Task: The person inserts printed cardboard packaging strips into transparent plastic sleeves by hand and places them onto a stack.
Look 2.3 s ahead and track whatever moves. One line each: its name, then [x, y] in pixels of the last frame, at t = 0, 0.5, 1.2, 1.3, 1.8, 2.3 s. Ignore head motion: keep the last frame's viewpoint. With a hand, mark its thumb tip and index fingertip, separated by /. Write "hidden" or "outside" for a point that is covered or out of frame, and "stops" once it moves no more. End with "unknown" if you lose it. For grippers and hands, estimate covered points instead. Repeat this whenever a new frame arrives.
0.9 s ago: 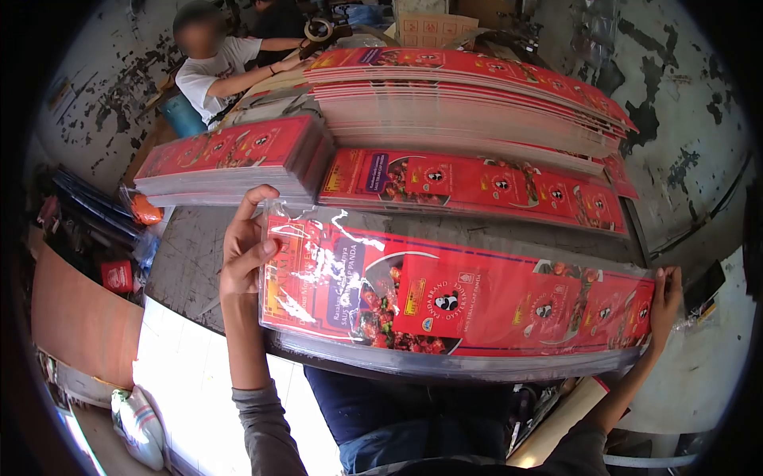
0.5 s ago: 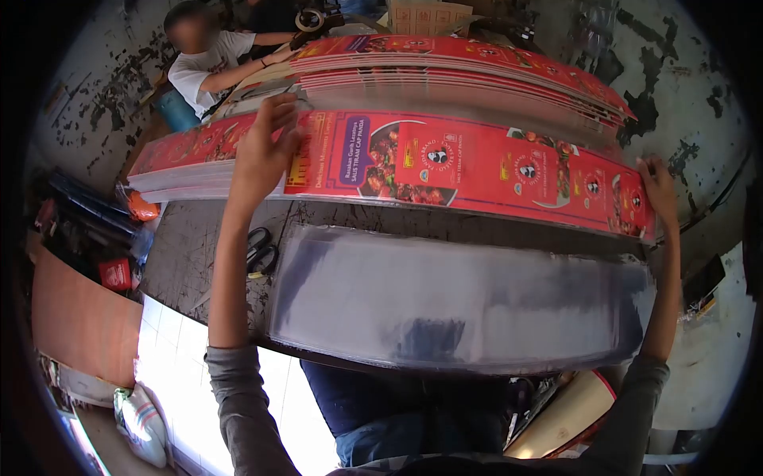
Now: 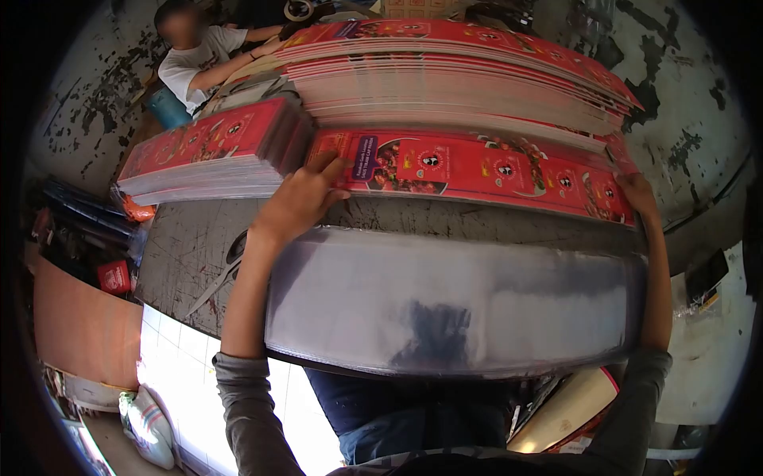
red printed cardboard strip: [461, 32] [461, 32] [461, 32] [464, 32] [470, 42] [497, 102]
right hand: [616, 171]/[621, 174] [604, 175]/[610, 152] [552, 78]/[552, 49] [546, 72]/[547, 47] [558, 97]/[562, 75] [613, 172]/[608, 134]

